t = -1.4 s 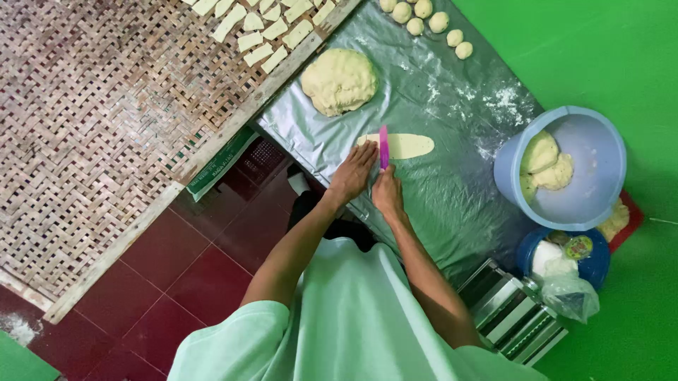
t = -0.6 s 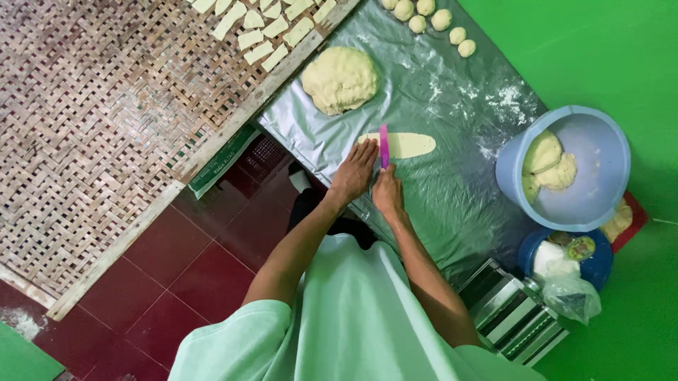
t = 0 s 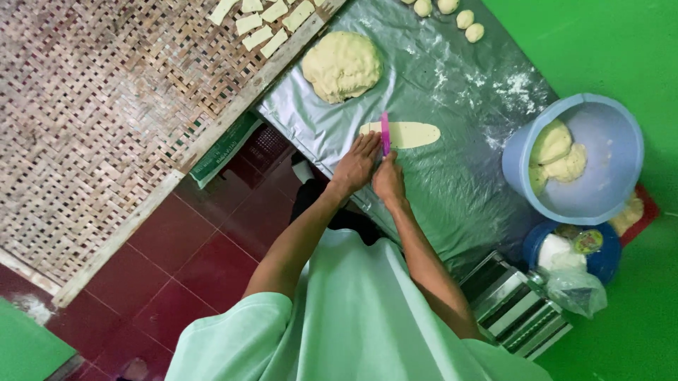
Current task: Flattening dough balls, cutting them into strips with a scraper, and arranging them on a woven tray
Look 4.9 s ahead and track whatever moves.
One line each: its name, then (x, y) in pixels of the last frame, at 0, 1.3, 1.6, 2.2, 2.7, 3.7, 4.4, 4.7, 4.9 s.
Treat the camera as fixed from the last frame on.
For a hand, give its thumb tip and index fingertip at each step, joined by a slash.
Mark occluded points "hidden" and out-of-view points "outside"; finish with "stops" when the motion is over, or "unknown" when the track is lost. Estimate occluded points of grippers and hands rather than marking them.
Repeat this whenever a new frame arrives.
pink plastic scraper: (386, 143) (387, 143) (384, 143) (388, 167) (394, 151) (389, 142) (395, 147) (393, 145) (394, 141)
left hand: (376, 163)/(382, 141) (363, 174)/(370, 160) (362, 175)/(369, 160) (361, 174)/(369, 161) (371, 171)/(380, 152) (378, 172)/(380, 150) (372, 174)/(383, 159) stops
right hand: (384, 160)/(389, 158) (382, 165)/(388, 159) (378, 166)/(386, 158) (385, 180)/(387, 184) (391, 166)/(392, 170) (388, 160)/(390, 158) (392, 165)/(393, 162) (388, 171)/(392, 164) (390, 157)/(393, 154)

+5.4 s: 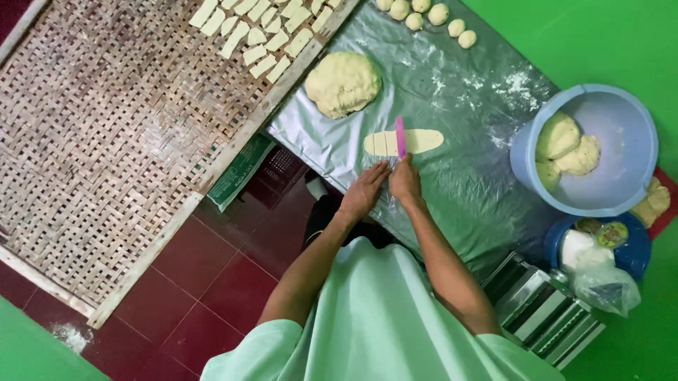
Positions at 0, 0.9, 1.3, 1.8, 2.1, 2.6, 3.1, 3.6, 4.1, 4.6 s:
pink plastic scraper: (402, 147) (399, 160) (410, 155) (402, 147) (402, 149) (400, 151) (401, 148) (405, 158) (402, 163) (403, 163)
left hand: (379, 190)/(390, 169) (377, 180)/(387, 162) (379, 176)/(383, 166) (388, 166)/(400, 148) (387, 167)/(399, 148) (389, 177)/(397, 161) (387, 178)/(395, 162) (380, 197)/(387, 182) stops
right hand: (399, 166)/(403, 162) (395, 184)/(403, 176) (408, 167)/(408, 172) (401, 161)/(402, 164) (404, 165)/(406, 166) (400, 171)/(403, 167) (400, 163)/(402, 164) (401, 174)/(405, 172) (400, 181)/(404, 176) (400, 181)/(404, 178)

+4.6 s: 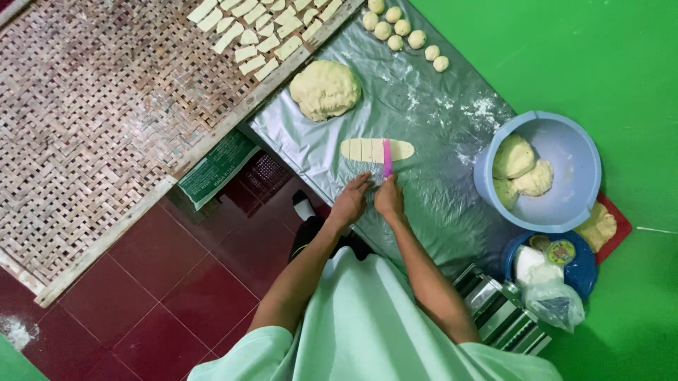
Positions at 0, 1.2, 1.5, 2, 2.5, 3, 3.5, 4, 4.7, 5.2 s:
pink plastic scraper: (388, 167) (396, 167) (396, 167) (397, 161) (392, 158) (393, 158) (391, 154) (393, 154) (394, 152) (398, 171)
left hand: (361, 201)/(373, 184) (361, 212)/(369, 193) (374, 205)/(377, 190) (389, 182)/(391, 165) (389, 174)/(389, 154) (384, 179)/(388, 156) (386, 173)/(389, 157) (382, 177)/(385, 169) (365, 192)/(372, 185) (365, 194)/(372, 188)
right hand: (384, 184)/(388, 181) (394, 181)/(397, 183) (396, 178)/(397, 179) (392, 185)/(398, 176) (390, 178)/(397, 170) (393, 178)/(396, 172) (387, 179)/(394, 167) (386, 182)/(394, 169) (392, 168)/(395, 167) (395, 186)/(399, 186)

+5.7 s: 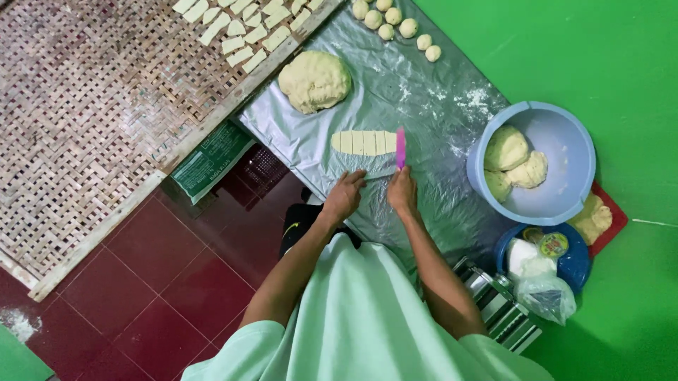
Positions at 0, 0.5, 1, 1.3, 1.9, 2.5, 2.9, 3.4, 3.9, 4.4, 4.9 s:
pink plastic scraper: (402, 158) (396, 156) (395, 153) (396, 152) (400, 160) (396, 159) (396, 156) (401, 155) (403, 150) (402, 157) (405, 213)
left hand: (356, 194)/(363, 187) (363, 187)/(372, 177) (380, 172)/(389, 156) (383, 176)/(390, 163) (360, 201)/(373, 190) (363, 205)/(373, 193) (361, 206)/(372, 195) (358, 208)/(372, 198) (363, 204)/(370, 194) stops
right hand: (398, 171)/(399, 174) (394, 170)/(397, 171) (390, 174)/(394, 171) (391, 172)/(395, 170) (396, 176)/(399, 177) (397, 173)/(399, 173) (397, 170)/(399, 169) (398, 166)/(402, 167) (398, 169)/(403, 163) (398, 170)/(400, 171) (406, 214)/(410, 225)

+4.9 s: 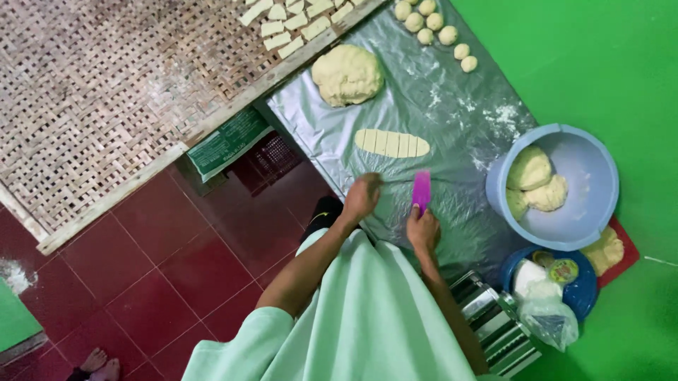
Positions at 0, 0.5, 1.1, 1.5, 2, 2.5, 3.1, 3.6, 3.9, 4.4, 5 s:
pink plastic scraper: (421, 201) (411, 203) (404, 199) (416, 188) stops
rounded dough end piece: (359, 139) (343, 122) (339, 112) (341, 125) (329, 151) (317, 168) (319, 169) (320, 140) (326, 123) (238, 18) outside
rectangular dough strip: (370, 141) (370, 141) (370, 141) (370, 141) (364, 128) (363, 139) (364, 141) (367, 121) (334, 111) (277, 35) outside
left hand: (376, 192)/(382, 186) (346, 130)/(342, 122) (339, 114)/(337, 113) (338, 124)/(337, 124) (336, 153)/(330, 149) (324, 170)/(317, 161) (326, 169)/(332, 163) (333, 141)/(334, 133) (328, 119)/(337, 124) (271, 51)/(269, 47) outside
right hand: (416, 206)/(419, 218) (408, 210)/(417, 210) (411, 196)/(413, 189) (392, 172)/(394, 166) (368, 132)/(362, 116) (367, 134)/(366, 130) (367, 134)/(366, 133) (356, 117)/(353, 113) (337, 107)/(332, 102) (286, 31)/(285, 17) outside

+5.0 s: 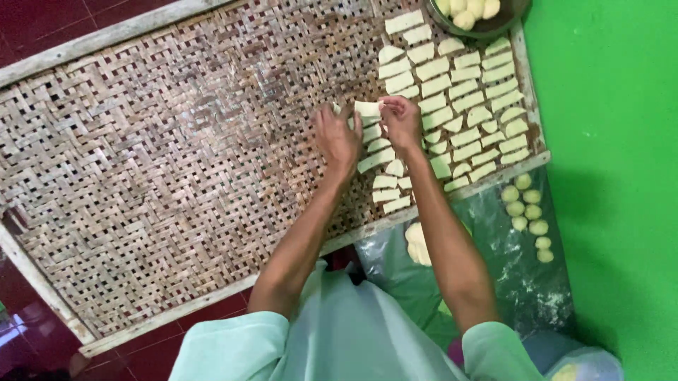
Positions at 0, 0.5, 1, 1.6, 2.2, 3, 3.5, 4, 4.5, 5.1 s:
rounded dough end piece: (336, 109) (330, 105) (326, 106) (349, 122) (363, 89) (363, 90) (362, 92) (359, 90) (353, 94) (353, 94)
left hand: (357, 115)/(352, 112) (348, 112)/(344, 112) (345, 114)/(341, 114) (351, 132)/(351, 117) (359, 97)/(359, 92) (358, 96)/(355, 89) (360, 95)/(352, 93) (365, 86)/(344, 84) (348, 78)/(341, 86) (404, 253)/(407, 256)
right hand: (383, 106)/(381, 100) (374, 93)/(371, 86) (371, 101)/(372, 87) (360, 111)/(354, 108) (372, 87)/(373, 81) (374, 90)/(374, 87) (381, 94)/(383, 88) (381, 100)/(391, 93) (420, 191)/(421, 189) (475, 317)/(480, 315)

